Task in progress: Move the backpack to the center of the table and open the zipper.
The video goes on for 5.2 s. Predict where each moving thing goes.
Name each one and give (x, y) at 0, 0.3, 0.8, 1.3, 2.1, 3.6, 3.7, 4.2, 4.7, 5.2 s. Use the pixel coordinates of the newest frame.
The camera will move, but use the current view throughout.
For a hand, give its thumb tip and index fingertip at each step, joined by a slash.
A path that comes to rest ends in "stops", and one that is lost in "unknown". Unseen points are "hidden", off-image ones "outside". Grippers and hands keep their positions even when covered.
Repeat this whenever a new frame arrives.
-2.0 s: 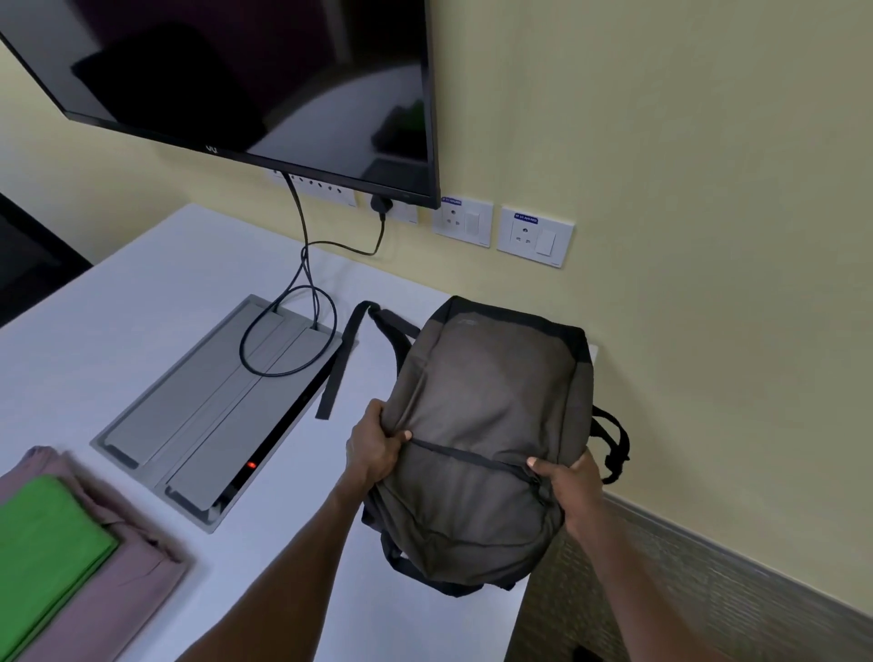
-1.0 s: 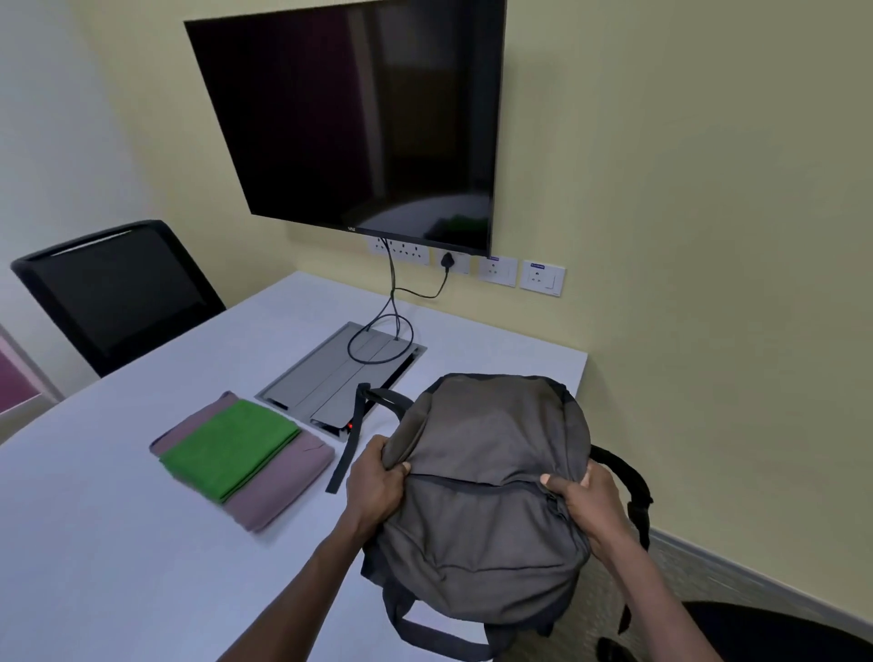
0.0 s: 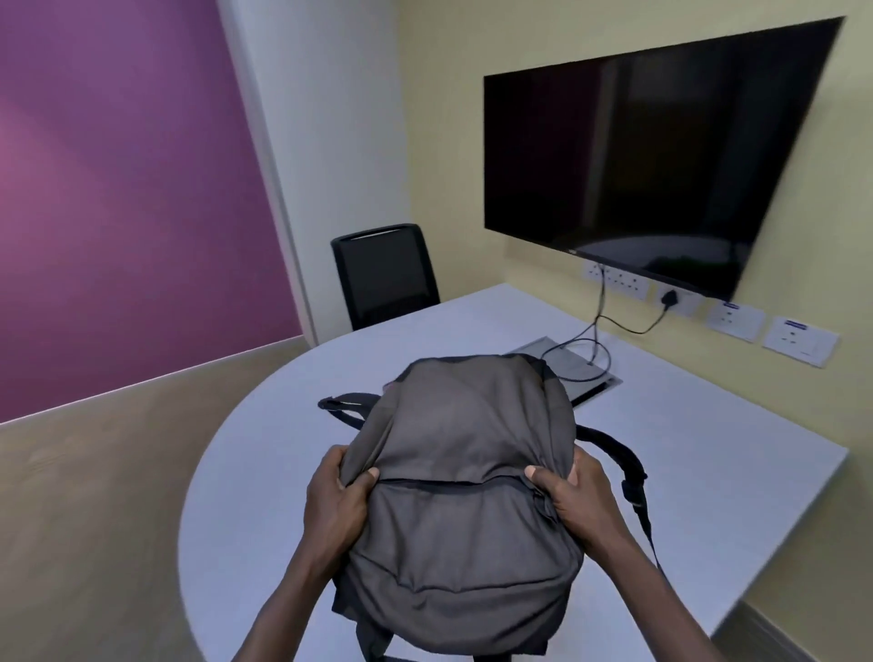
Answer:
gray-brown backpack with black straps: (461, 494) (326, 471) (271, 483) (285, 479) (283, 469) (285, 470) (285, 470) (285, 470) (282, 463) (278, 468)
left hand: (373, 469)/(367, 468) (249, 466)/(242, 462) (203, 494)/(195, 489) (223, 514)/(212, 520) (318, 469)/(311, 463) (326, 481)/(332, 482) (326, 481)/(332, 482) (324, 479)/(331, 481) (338, 471)/(341, 473) (334, 488)/(325, 507)
right hand: (533, 473)/(532, 455) (385, 447)/(392, 433) (323, 462)/(330, 451) (326, 456)/(343, 443) (357, 462)/(360, 468) (355, 447)/(352, 437) (356, 443)/(350, 436) (353, 439)/(358, 443) (353, 477)/(357, 469) (363, 484)/(373, 488)

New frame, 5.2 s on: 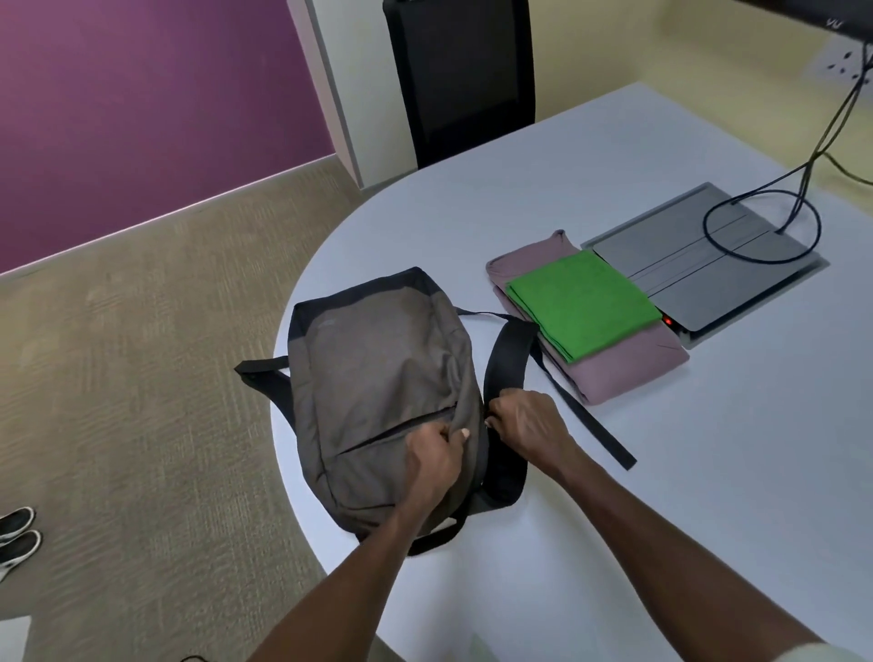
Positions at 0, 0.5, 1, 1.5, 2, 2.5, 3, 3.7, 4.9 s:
left hand: (463, 429)/(456, 453) (467, 410)/(454, 438) (463, 410)/(452, 435) (462, 407)/(450, 431) (475, 440)/(457, 454) (457, 435)/(433, 449) (353, 475)/(360, 471) (356, 544)/(354, 539) (302, 482)/(300, 483)
right hand: (498, 423)/(514, 433) (509, 416)/(514, 426) (512, 449)/(517, 466) (494, 445)/(516, 467) (459, 492)/(477, 511) (406, 532)/(420, 550) (360, 521)/(369, 539) (390, 523)/(390, 509) (340, 468)/(353, 469)

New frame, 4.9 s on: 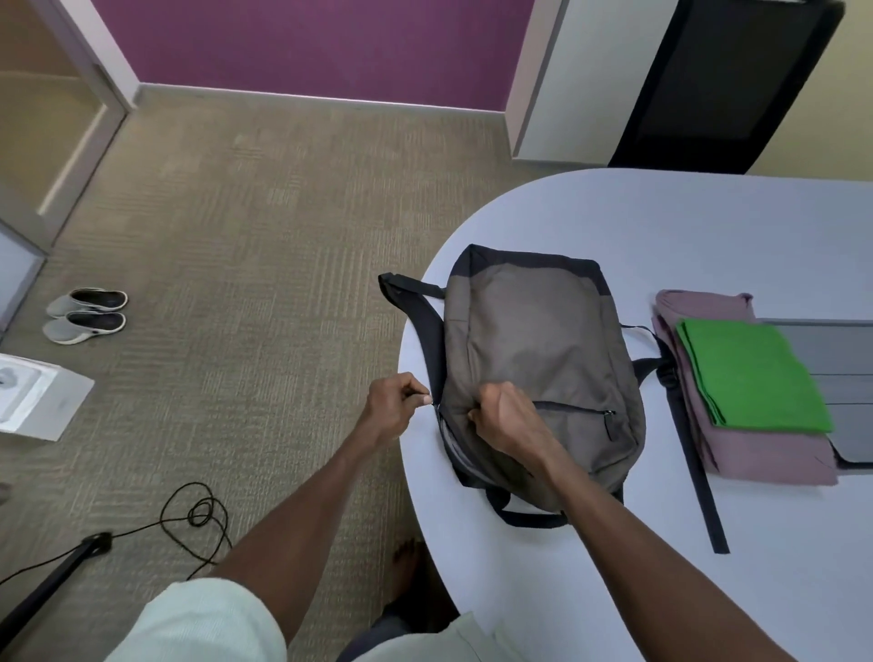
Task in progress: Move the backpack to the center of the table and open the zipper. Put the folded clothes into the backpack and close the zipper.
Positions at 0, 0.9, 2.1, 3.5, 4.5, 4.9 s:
gray-brown backpack with black straps: (536, 375) (541, 380) (549, 388) stops
folded green and mauve clothes: (746, 385) (746, 385) (746, 385) (753, 484) (752, 523) (754, 529)
left hand: (426, 400)/(424, 401) (444, 326)/(445, 328) (639, 375)/(622, 402) (744, 519)/(699, 538) (750, 530)/(704, 484) (759, 548)/(747, 495)
right hand: (479, 408)/(491, 415) (501, 405)/(516, 413) (734, 494)/(723, 499) (845, 569)/(844, 610) (807, 558)/(861, 524) (784, 565)/(803, 529)

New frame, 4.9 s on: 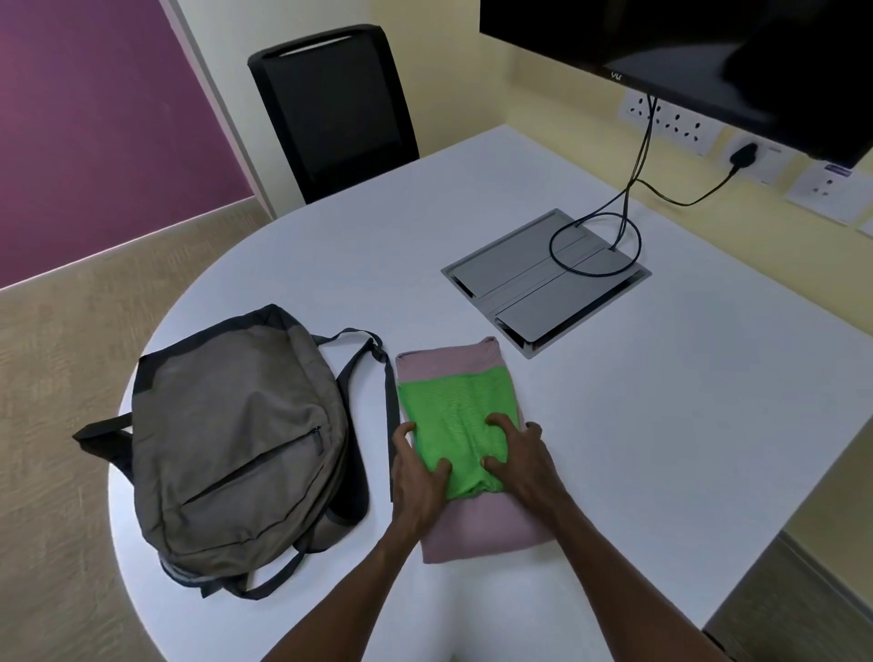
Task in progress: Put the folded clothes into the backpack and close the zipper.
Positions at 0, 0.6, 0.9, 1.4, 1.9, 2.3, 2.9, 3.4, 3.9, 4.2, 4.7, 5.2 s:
gray-brown backpack with black straps: (240, 442) (240, 442) (240, 442) (240, 442) (240, 442) (235, 444) (211, 445) (192, 430) (188, 422) (189, 431) (195, 450) (189, 460)
folded green and mauve clothes: (467, 445) (477, 457) (469, 457) (485, 455) (469, 459) (432, 486) (306, 527) (247, 484) (237, 464) (242, 449) (244, 465) (252, 466)
left hand: (445, 466)/(420, 429) (466, 477)/(457, 440) (462, 471)/(427, 432) (475, 484)/(423, 429) (373, 496)/(366, 470) (286, 516)/(275, 531) (160, 343)/(173, 357) (153, 294)/(155, 320) (139, 265)/(135, 293) (124, 264)/(115, 300) (118, 276)/(109, 310) (130, 293)/(128, 321)
right hand: (481, 463)/(486, 424) (494, 457)/(490, 456) (461, 455)/(460, 451) (437, 445)/(468, 453) (440, 470)/(471, 462) (400, 495)/(428, 491) (275, 570)/(326, 548) (213, 493)/(249, 463) (211, 453)/(233, 439) (191, 422)/(228, 407) (211, 408)/(256, 399) (228, 430)/(273, 411)

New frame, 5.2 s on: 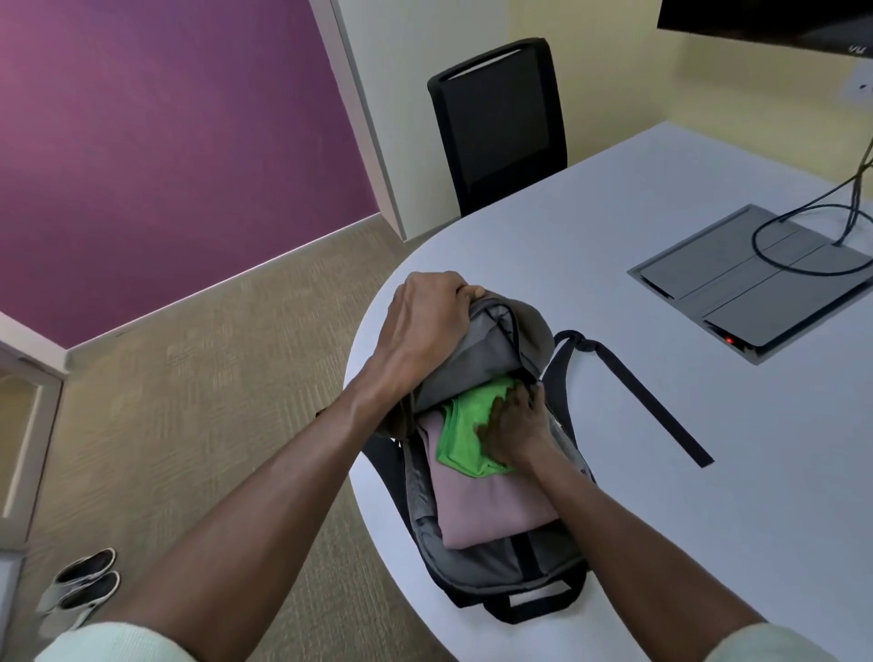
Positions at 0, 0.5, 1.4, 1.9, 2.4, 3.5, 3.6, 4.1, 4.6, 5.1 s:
folded green and mauve clothes: (488, 455) (489, 469) (493, 549) hidden hidden hidden hidden hidden hidden hidden
left hand: (472, 281)/(457, 307) (490, 320)/(473, 350) (401, 502)/(414, 513) (434, 558)/(441, 562) (401, 545)/(381, 534) (390, 460)/(374, 449) (367, 468)/(368, 451) (393, 460)/(396, 438) (387, 460)/(384, 466) (396, 537)/(390, 544)
right hand: (474, 418)/(499, 404) (419, 462)/(434, 450) (592, 461)/(575, 465) (601, 530)/(598, 535) (623, 459)/(621, 468) (486, 526)/(500, 424) (459, 518)/(452, 430) (419, 549)/(414, 461) (435, 555)/(416, 467) (426, 538)/(417, 473)

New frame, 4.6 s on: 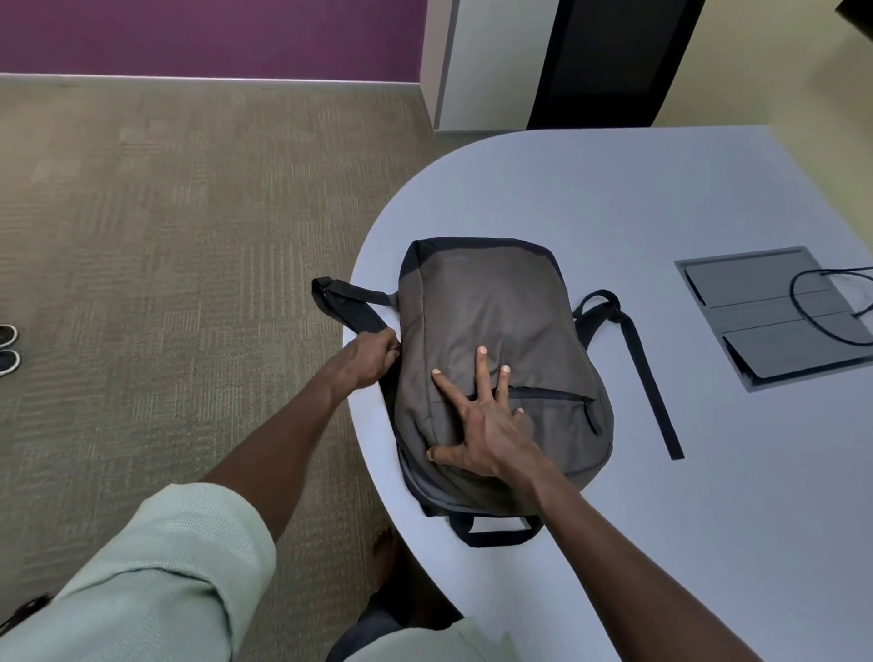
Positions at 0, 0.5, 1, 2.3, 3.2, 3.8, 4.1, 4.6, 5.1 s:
gray-brown backpack with black straps: (496, 373) (497, 374) (507, 381) (504, 380) (509, 389) (512, 391) (504, 385) stops
left hand: (393, 351)/(388, 355) (384, 426)/(377, 431) (435, 528)/(433, 527) (417, 471)/(404, 488) (567, 518)/(582, 512) (549, 521)/(564, 516) (557, 503)/(561, 495) (563, 503)/(562, 498) (426, 376)/(396, 373)
right hand: (430, 457)/(436, 370) (424, 439)/(431, 375) (426, 450)/(430, 383) (539, 537)/(543, 554) (596, 500)/(598, 515) (611, 455)/(625, 483) (605, 401)/(609, 417) (594, 367)/(595, 372) (593, 376)/(577, 402)

